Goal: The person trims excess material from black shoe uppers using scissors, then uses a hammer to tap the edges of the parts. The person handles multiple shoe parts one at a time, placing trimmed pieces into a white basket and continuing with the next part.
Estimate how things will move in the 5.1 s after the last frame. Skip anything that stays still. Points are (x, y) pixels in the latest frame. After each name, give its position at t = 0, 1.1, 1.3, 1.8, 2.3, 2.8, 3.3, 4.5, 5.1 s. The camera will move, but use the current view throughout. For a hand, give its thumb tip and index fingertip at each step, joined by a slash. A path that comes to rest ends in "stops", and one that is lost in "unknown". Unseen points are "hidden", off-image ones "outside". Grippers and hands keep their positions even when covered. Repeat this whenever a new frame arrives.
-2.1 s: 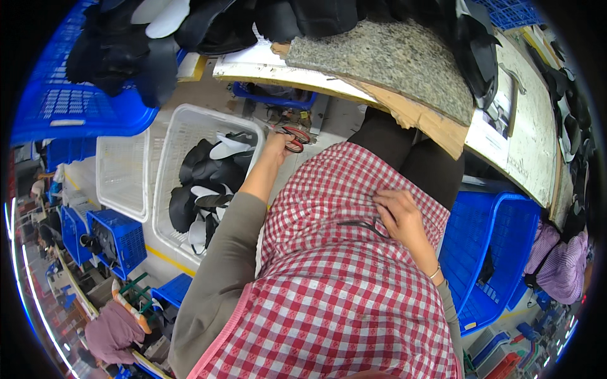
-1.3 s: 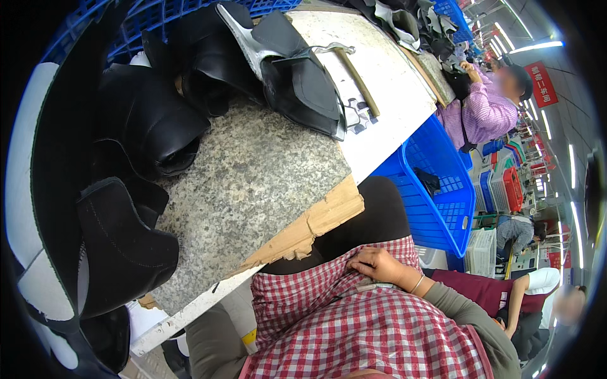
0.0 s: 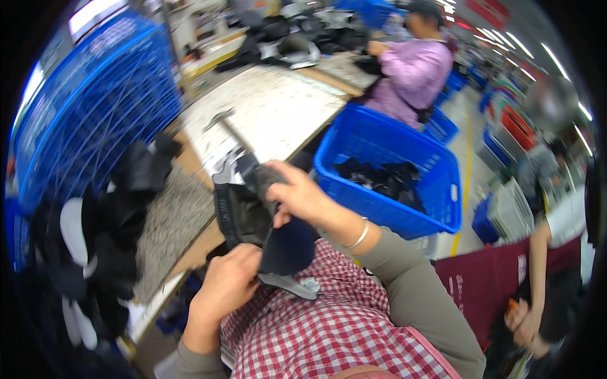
black leather shoe upper with grey lining: (263, 223) (194, 221) (189, 223) (176, 212) (187, 211) (188, 210) (189, 216) (202, 210) (168, 175)
left hand: (253, 278)/(263, 257) (186, 266)/(190, 254) (183, 259)/(187, 242) (183, 249)/(186, 241) (182, 249)/(183, 235) (182, 253)/(181, 237) (185, 250)/(184, 240) (206, 256)/(203, 249) (234, 221)/(222, 206)
right hand: (271, 192)/(260, 169) (260, 208)/(259, 218) (245, 187)/(234, 193) (198, 218)/(190, 209) (211, 202)/(199, 198) (207, 208)/(199, 202) (210, 210)/(203, 207) (240, 233)/(215, 226) (217, 139)/(210, 132)

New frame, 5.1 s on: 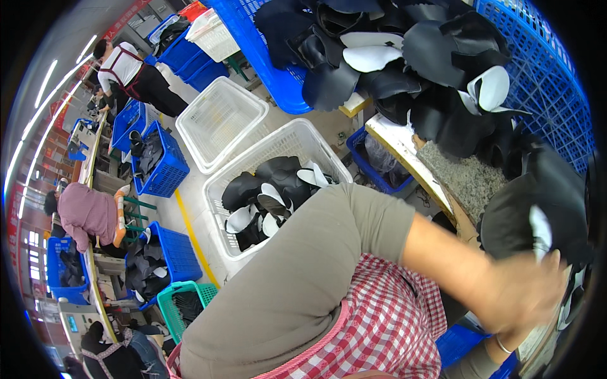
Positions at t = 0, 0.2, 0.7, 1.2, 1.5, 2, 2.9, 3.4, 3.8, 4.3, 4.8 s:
black leather shoe upper with grey lining: (536, 213) (514, 227) (502, 236) (532, 214) (514, 226) (516, 221) (506, 219) (498, 250) (445, 282) stops
left hand: (515, 314)/(526, 303) (490, 305)/(495, 301) (491, 292)/(491, 288) (487, 267)/(493, 264) (482, 280)/(481, 270) (474, 265)/(487, 258) (487, 220)/(488, 224) (462, 221)/(457, 225) (445, 270)/(433, 272) (429, 267)/(443, 263) (429, 292)/(435, 294)
right hand: (549, 266)/(553, 255) (534, 265)/(531, 254) (516, 267)/(512, 256) (525, 269)/(524, 253) (516, 263)/(509, 250) (518, 264)/(516, 252) (508, 238)/(507, 235) (506, 274)/(509, 284) (440, 311)/(443, 302) (428, 313)/(429, 310) (429, 302)/(433, 307)

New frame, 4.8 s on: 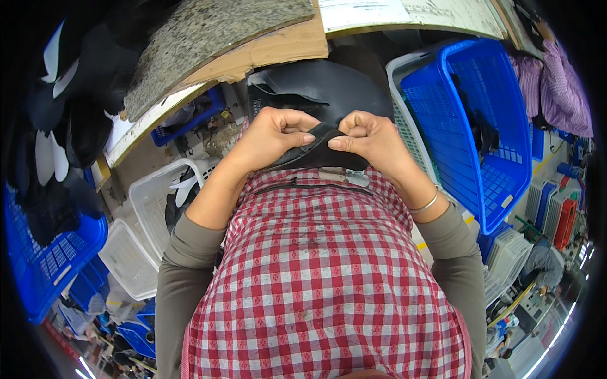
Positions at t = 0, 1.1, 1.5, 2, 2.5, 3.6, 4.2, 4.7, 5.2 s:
black leather shoe upper with grey lining: (318, 106) (313, 111) (323, 105) (306, 139) (305, 143) (303, 127) (300, 130) (298, 133) (318, 125)
left hand: (314, 139)/(322, 129) (313, 138)/(315, 130) (336, 129)/(333, 118) (283, 123)/(291, 117) (280, 140)/(293, 131) (276, 132)/(274, 113) (282, 126)/(274, 117) (282, 121)/(276, 120) (296, 106)/(283, 105)
right hand: (328, 145)/(341, 138) (336, 140)/(332, 136) (351, 119)/(348, 98) (340, 138)/(350, 128) (314, 155)/(316, 142) (312, 134)/(311, 123) (291, 130)/(306, 114) (292, 130)/(310, 120) (314, 97)/(320, 99)

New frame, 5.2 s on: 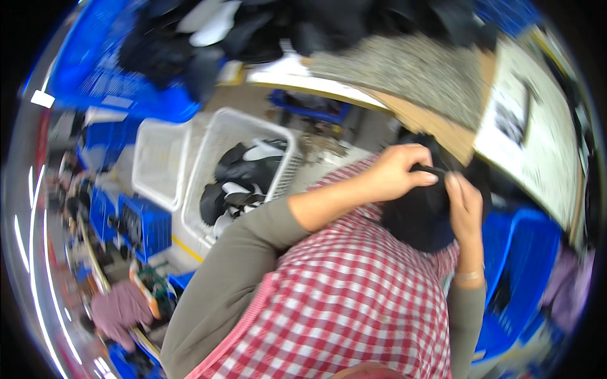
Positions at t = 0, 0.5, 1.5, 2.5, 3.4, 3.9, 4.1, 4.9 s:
black leather shoe upper with grey lining: (432, 199) (390, 185) (338, 159) (364, 184) (406, 173) (413, 162) (408, 167) (422, 192)
left hand: (431, 177)/(423, 169) (186, 123)/(191, 114) (276, 138)/(264, 96) (396, 85)/(402, 106) (376, 158)/(387, 144) (391, 180)/(400, 175) (389, 191)/(396, 186) (394, 222)/(398, 218)
right hand: (444, 181)/(443, 185) (406, 175)/(417, 171) (354, 154)/(355, 142) (436, 208)/(435, 183) (440, 201)/(451, 184) (440, 232)/(448, 220) (435, 230)/(441, 216) (433, 237)/(440, 225)

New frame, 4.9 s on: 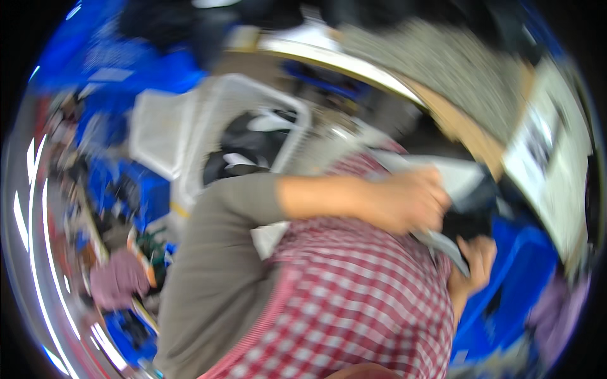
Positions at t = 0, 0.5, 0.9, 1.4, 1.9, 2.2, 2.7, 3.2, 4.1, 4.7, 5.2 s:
black leather shoe upper with grey lining: (451, 204) (464, 172) (452, 183) (439, 198) (466, 204) (454, 202) (441, 186) (436, 189) (441, 194) stops
left hand: (418, 231)/(424, 229) (460, 211)/(460, 205) (270, 74)/(266, 62) (428, 212)/(434, 195) (489, 211)/(487, 203) (465, 205)/(468, 190) (436, 200)/(454, 191) (437, 173)/(441, 168) (444, 196)/(450, 189) (441, 196)/(447, 193) (439, 191)/(439, 186)
right hand: (450, 249)/(460, 240) (481, 230)/(488, 220) (483, 208)/(486, 195) (476, 211)/(477, 197) (477, 218)/(480, 211) (456, 217)/(457, 214) (452, 201)/(453, 192) (449, 201)/(452, 188) (455, 209)/(470, 202) (453, 206)/(467, 197) (465, 208)/(481, 196)

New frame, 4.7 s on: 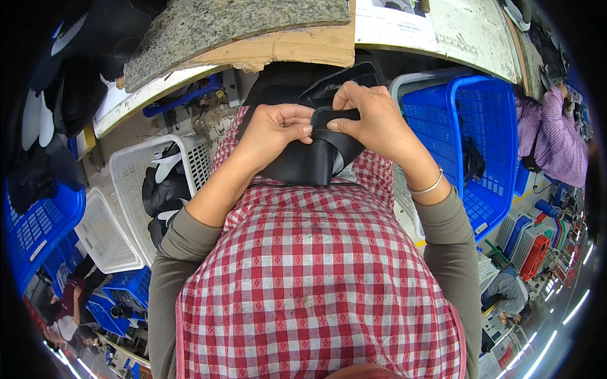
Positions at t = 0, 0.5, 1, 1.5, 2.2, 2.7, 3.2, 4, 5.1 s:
left hand: (311, 128)/(319, 118) (304, 125)/(303, 120) (320, 136)/(324, 127) (326, 133)/(328, 125) (328, 130)/(334, 106) (332, 122)/(331, 114) (318, 131)/(313, 127) (338, 93)/(337, 99) (317, 101)/(328, 94)
right hand: (334, 126)/(342, 107) (347, 118)/(360, 92) (344, 123)/(352, 100) (341, 125)/(351, 101) (352, 112)/(367, 93) (346, 116)/(355, 109) (345, 125)/(355, 111) (334, 125)/(353, 109) (333, 121)/(350, 112)

